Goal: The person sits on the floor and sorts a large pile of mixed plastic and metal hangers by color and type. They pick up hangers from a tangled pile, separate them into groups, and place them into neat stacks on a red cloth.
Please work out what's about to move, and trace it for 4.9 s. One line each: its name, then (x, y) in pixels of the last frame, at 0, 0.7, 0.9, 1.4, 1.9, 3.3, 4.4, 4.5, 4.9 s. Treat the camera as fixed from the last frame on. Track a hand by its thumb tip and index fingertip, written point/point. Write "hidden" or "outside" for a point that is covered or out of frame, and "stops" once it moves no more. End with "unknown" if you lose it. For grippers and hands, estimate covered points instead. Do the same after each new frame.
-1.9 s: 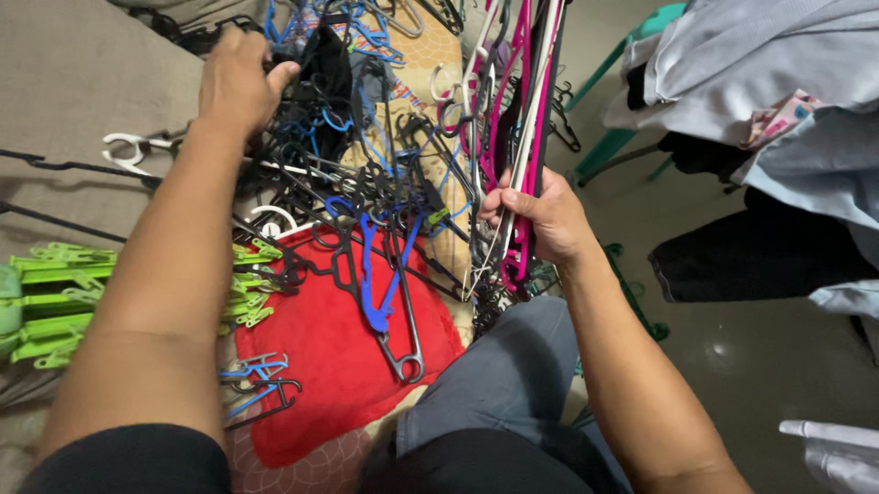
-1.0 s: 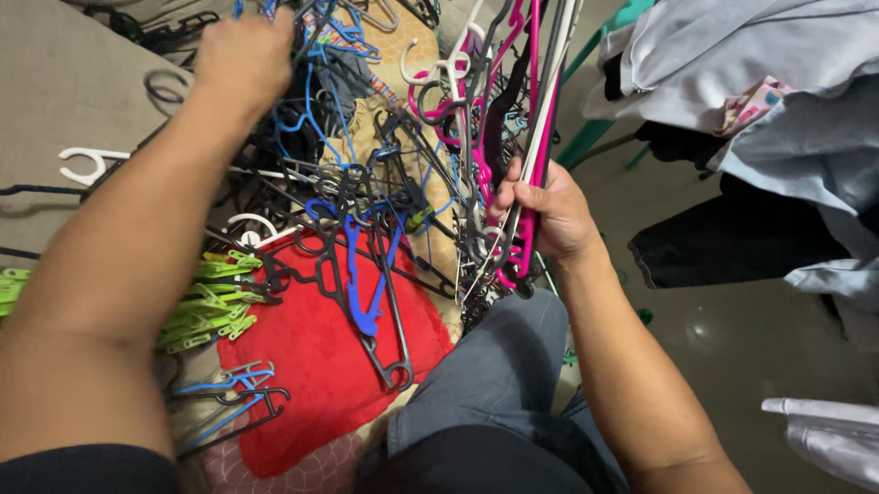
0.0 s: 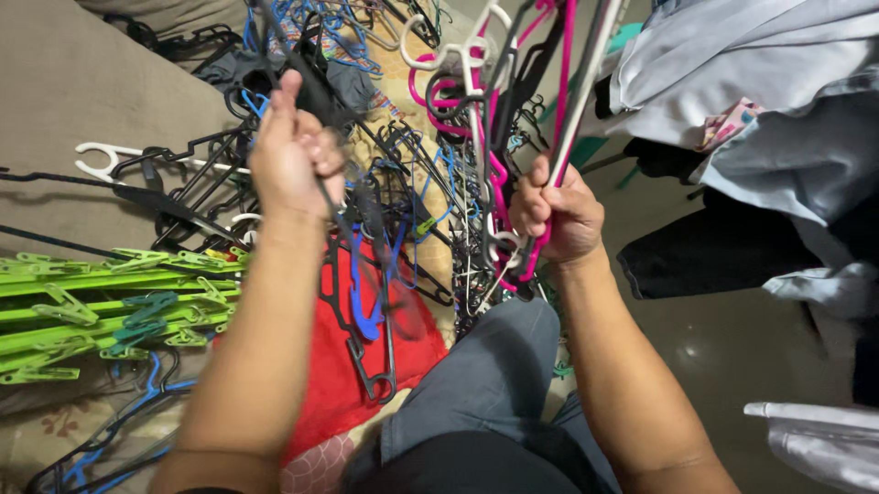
bundle of pink, white and black hangers: (529, 130) (543, 136) (575, 135) (475, 161) (493, 207) (499, 201) (515, 209) (527, 211) (511, 201)
black plastic hanger: (323, 151) (439, 176) (256, 153) (445, 133) hidden hidden hidden hidden hidden
left hand: (276, 88)/(295, 78) (348, 139)/(357, 153) (184, 97)/(204, 88) (447, 86)/(457, 76) (499, 113)/(489, 110) (514, 154)/(501, 134) (401, 33)/(398, 53) (408, 50)/(405, 63) (513, 148)/(516, 149)
right hand: (556, 191)/(542, 181) (507, 221)/(502, 207) (522, 196)/(504, 173) (453, 230)/(454, 212) (485, 186)/(475, 185) (496, 195)/(491, 177) (521, 196)/(514, 193) (544, 179)/(531, 179) (536, 109)/(522, 128)

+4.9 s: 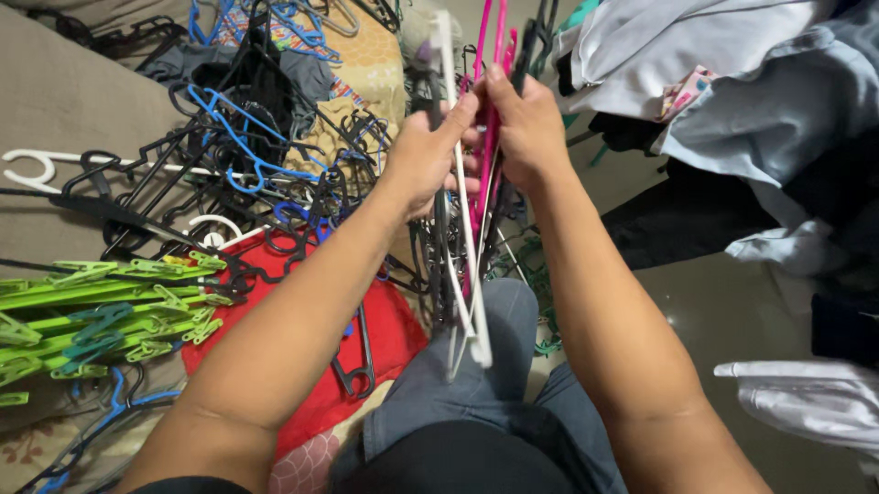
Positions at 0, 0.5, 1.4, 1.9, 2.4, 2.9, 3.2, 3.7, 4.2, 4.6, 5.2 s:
bundle of pink, white and black hangers: (478, 172) (470, 187) (504, 209) (459, 162) (467, 176) (475, 155) (508, 146) (543, 144) (514, 153) (511, 154) (498, 164)
dark gray hanger with looped ends: (350, 336) (350, 336) (350, 336) (350, 336) (350, 336) (350, 336) (350, 336) (357, 288) (251, 221) (204, 261) (156, 259)
left hand: (474, 115)/(479, 116) (479, 214)/(469, 181) (520, 247)/(520, 227) (464, 62)/(473, 65) (467, 112)/(467, 115) (478, 118)/(475, 116) (303, 100)/(280, 84) (390, 202)/(373, 197) (257, 133)/(237, 96) (220, 159)/(218, 130) (156, 132)/(163, 98)
right hand: (495, 71)/(483, 93) (474, 204)/(470, 182) (505, 236)/(499, 236) (457, 195)/(453, 185) (464, 169)/(449, 158) (469, 150)/(453, 138) (500, 136)/(486, 124) (545, 115)/(527, 116) (507, 143)/(497, 125) (504, 148)/(492, 131) (496, 150)/(484, 136)

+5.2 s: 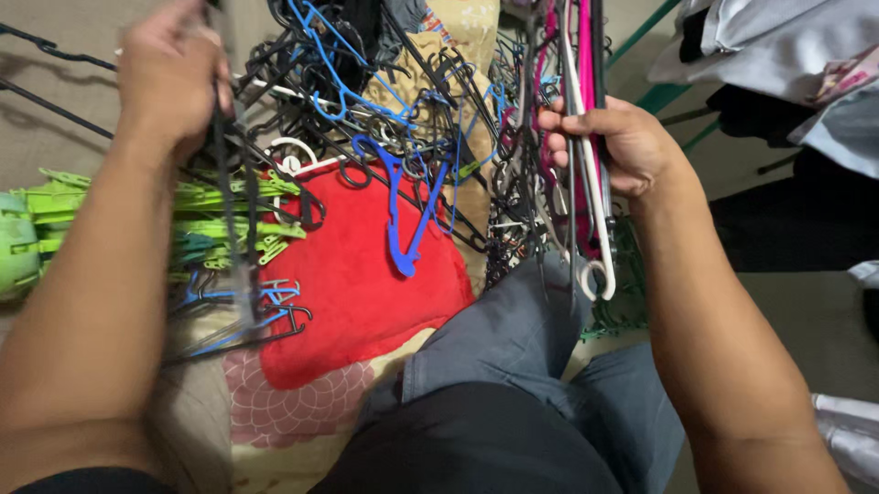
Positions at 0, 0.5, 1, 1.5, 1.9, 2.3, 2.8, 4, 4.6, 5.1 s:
bundle of pink, white and black hangers: (570, 137) (552, 135) (548, 115) (540, 116) (574, 95) (592, 108) (598, 115) (585, 81) (583, 81) (578, 81)
dark gray hanger with looped ends: (231, 165) (349, 205) (475, 86) (521, 135) hidden hidden hidden hidden hidden hidden
thin blue wire hanger: (464, 158) (464, 158) (464, 158) (464, 158) (464, 158) (464, 158) (512, 57) (547, 41) (560, 96) (555, 96)
left hand: (220, 44)/(231, 9) (374, 126)/(356, 79) outside outside (356, 69)/(348, 60) (469, 195)/(449, 161) (460, 160)/(461, 148) (548, 134)/(544, 88) (290, 49)/(281, 32) (67, 49)/(40, 28)
right hand: (571, 121)/(561, 104) (546, 125)/(536, 108) (534, 116)/(529, 90) (520, 90)/(509, 83) (565, 66)/(553, 59) (586, 82)/(575, 73) (590, 96)/(581, 88) (572, 44)/(548, 38) (575, 47)/(561, 50) (566, 48)/(556, 50)

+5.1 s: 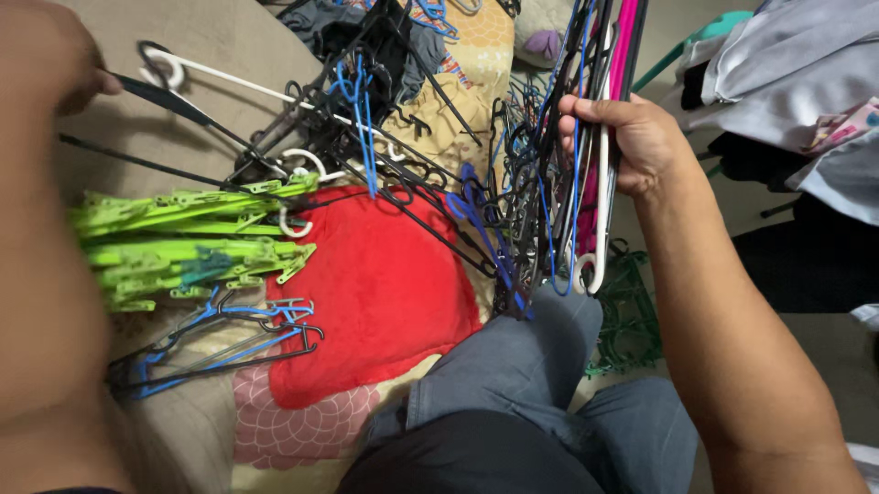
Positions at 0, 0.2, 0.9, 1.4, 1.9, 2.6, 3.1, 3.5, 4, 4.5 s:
bundle of pink, white and black hangers: (591, 130) (588, 132) (576, 141) (569, 157) (564, 161) (539, 149) (557, 144) (618, 147) (601, 183) (597, 185)
thin blue wire hanger: (567, 151) (566, 152) (558, 147) (549, 169) (549, 173) (511, 168) (533, 164) (589, 173) (618, 265) (578, 211)
large black hanger with wide neck: (158, 121) (170, 103) (223, 119) (251, 142) (237, 147) (324, 126) (450, 96) (476, 104) (567, 89) hidden
green folding clip hanger: (172, 240) (191, 233) (199, 277) stops
left hand: (137, 94)/(117, 77) (158, 89)/(147, 90) (267, 93)/(254, 70) (210, 64)/(215, 72) (196, 58)/(197, 65) unknown
right hand: (580, 101)/(570, 103) (577, 101)/(568, 102) (560, 116)/(553, 115) (558, 133)/(553, 128) (555, 136)/(551, 129) (532, 130)/(530, 113) (554, 132)/(549, 124) (615, 134)/(607, 124) (595, 190)/(578, 178) (590, 167)/(581, 169)

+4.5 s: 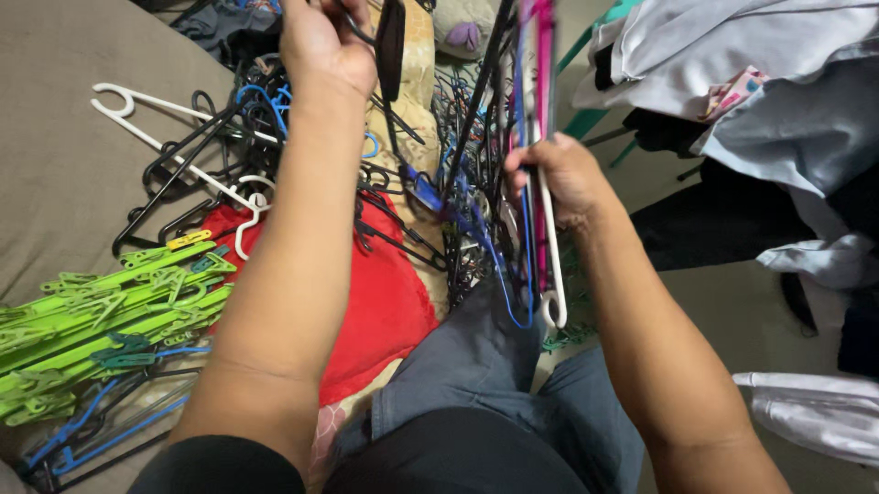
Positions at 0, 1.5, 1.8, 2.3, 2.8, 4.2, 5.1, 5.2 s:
bundle of pink, white and black hangers: (533, 165) (601, 143) (593, 152) (598, 163) (588, 169) (534, 164) (572, 168) (574, 173)
black notched hanger: (375, 84) (375, 84) (381, 67) (519, 42) (451, 100) (519, 85) hidden hidden
small light blue plastic hanger: (317, 149) (317, 149) (317, 149) (317, 149) (317, 149) (317, 149) (317, 149) (364, 164)
right hand: (525, 147)/(516, 150) (614, 86)/(605, 74) (591, 117)/(584, 104) (595, 133)/(591, 122) (595, 139)/(587, 127) (525, 158)/(513, 138) (573, 135)/(563, 137) (571, 139)/(562, 139)

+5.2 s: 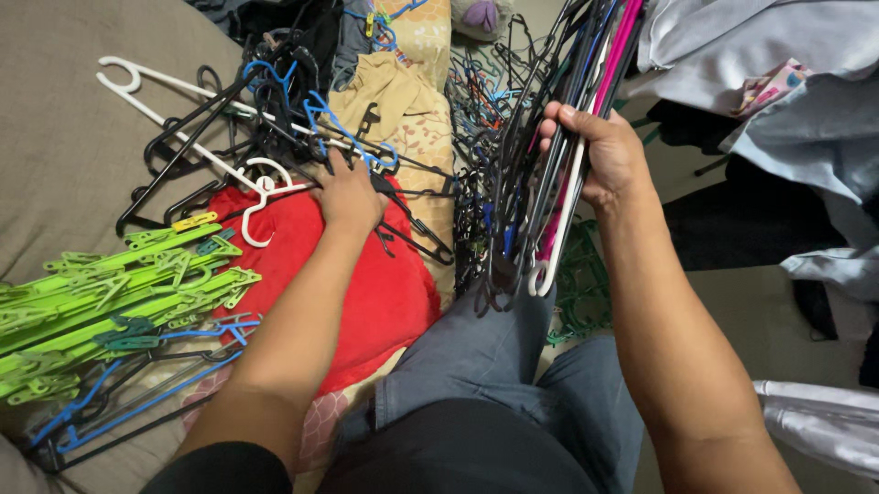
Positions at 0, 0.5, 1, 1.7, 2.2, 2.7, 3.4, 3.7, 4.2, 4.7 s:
bundle of pink, white and black hangers: (566, 144) (558, 149) (548, 155) (546, 166) (548, 167) (560, 159) (555, 160) (549, 167) (542, 174) (524, 178)
white plastic hanger: (233, 137) (233, 137) (233, 137) (233, 137) (233, 137) (233, 137) (323, 191) (303, 159) (303, 159) (363, 229)
small light blue plastic hanger: (343, 137) (342, 174) (243, 164) (316, 136) (316, 136) (291, 143) (319, 191) (274, 180) (350, 176) (418, 243)
black hanger with flat wide neck: (391, 199) (391, 199) (391, 199) (391, 199) (376, 201) (346, 111) (370, 236) (362, 205) (414, 184) (469, 183)
left hand: (378, 194)/(358, 162) (288, 138)/(271, 124) (227, 130)/(205, 115) (314, 187)/(306, 176) (339, 224)/(331, 215) (277, 118)/(272, 127) (309, 226)/(286, 218) (290, 220)/(293, 198) (331, 217)/(335, 213) (365, 228)/(368, 228)
right hand: (563, 108)/(554, 108) (556, 113)/(547, 113) (535, 130)/(529, 128) (539, 133)/(537, 128) (538, 137)/(534, 135) (558, 127)/(553, 124) (555, 131)/(550, 130) (544, 138)/(538, 136) (533, 153)/(528, 153) (515, 178)/(505, 163)

